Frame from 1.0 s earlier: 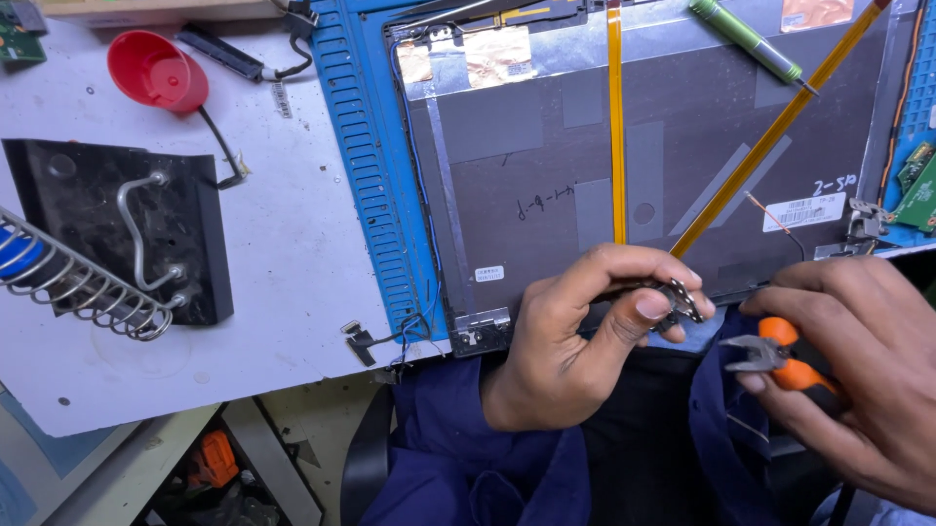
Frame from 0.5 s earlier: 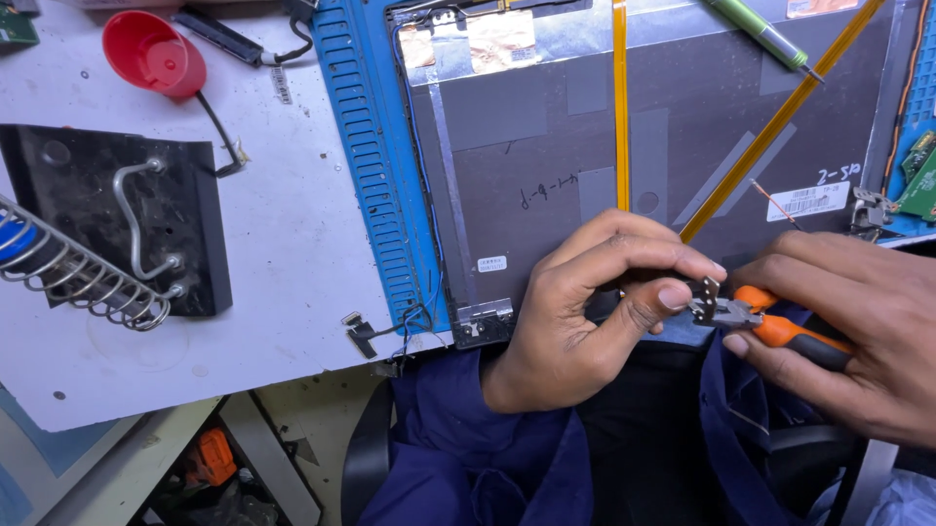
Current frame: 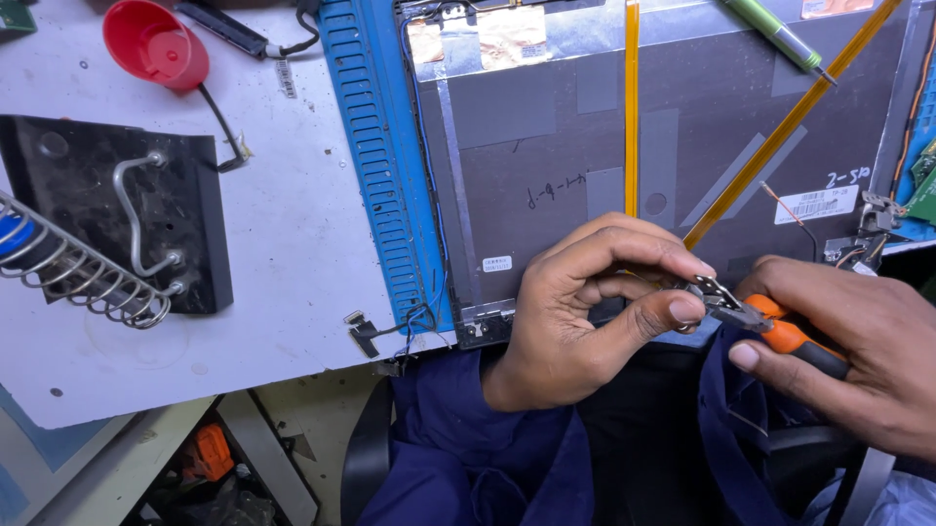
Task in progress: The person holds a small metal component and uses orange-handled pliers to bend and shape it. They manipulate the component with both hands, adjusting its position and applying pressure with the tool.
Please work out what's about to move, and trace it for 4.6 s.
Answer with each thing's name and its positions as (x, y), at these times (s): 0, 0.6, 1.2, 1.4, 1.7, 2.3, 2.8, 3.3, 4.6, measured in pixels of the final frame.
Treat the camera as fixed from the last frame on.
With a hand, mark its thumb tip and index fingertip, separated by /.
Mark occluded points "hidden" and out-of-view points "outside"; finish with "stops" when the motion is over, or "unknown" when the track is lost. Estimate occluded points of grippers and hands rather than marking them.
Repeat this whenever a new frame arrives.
small metal hinge: (706, 292) (716, 290) (719, 288) (717, 289) (716, 301) (696, 277) (703, 301) (711, 306) (722, 307)
orange-handled pliers: (771, 324) (763, 334) (770, 332) (769, 334) (795, 334) (762, 322) (737, 313) (739, 310) (753, 307)
left hand: (698, 302)/(696, 273) (706, 302)/(704, 273) (707, 305)/(695, 277) (709, 307)/(695, 278) (705, 291)/(720, 272) (687, 275)/(678, 260) (700, 287)/(705, 269) (707, 292)/(714, 272) (712, 294)/(722, 275)
right hand: (735, 347)/(754, 339) (741, 347)/(745, 387) (749, 347)/(752, 391) (751, 352)/(739, 378) (774, 366)/(756, 331) (757, 496)/(727, 463) (724, 336)/(733, 313) (722, 338)/(723, 291) (726, 340)/(713, 285)

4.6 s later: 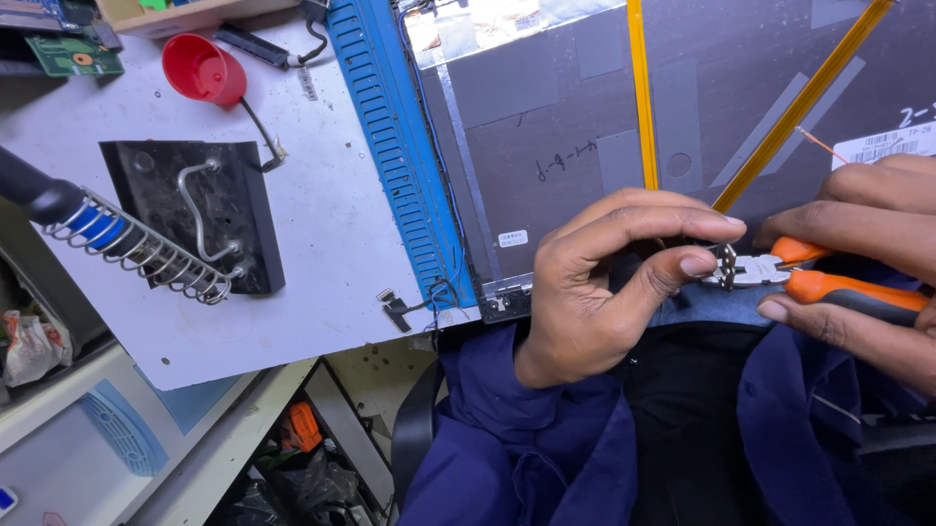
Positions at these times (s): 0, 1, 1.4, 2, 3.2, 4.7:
small metal hinge: (722, 264) (727, 268) (729, 268) (712, 254) (710, 238) (703, 237)
orange-handled pliers: (794, 270) (798, 271) (800, 279) (814, 288) stops
left hand: (712, 252)/(722, 231) (716, 256)/(728, 233) (715, 264)/(722, 238) (698, 264)/(695, 227) (700, 262)/(696, 224) (694, 244)/(716, 229)
right hand: (761, 307)/(749, 249) (766, 312)/(752, 253) (768, 321)/(754, 260) (780, 325)/(773, 314) (787, 316)/(801, 357) (787, 314)/(825, 344)

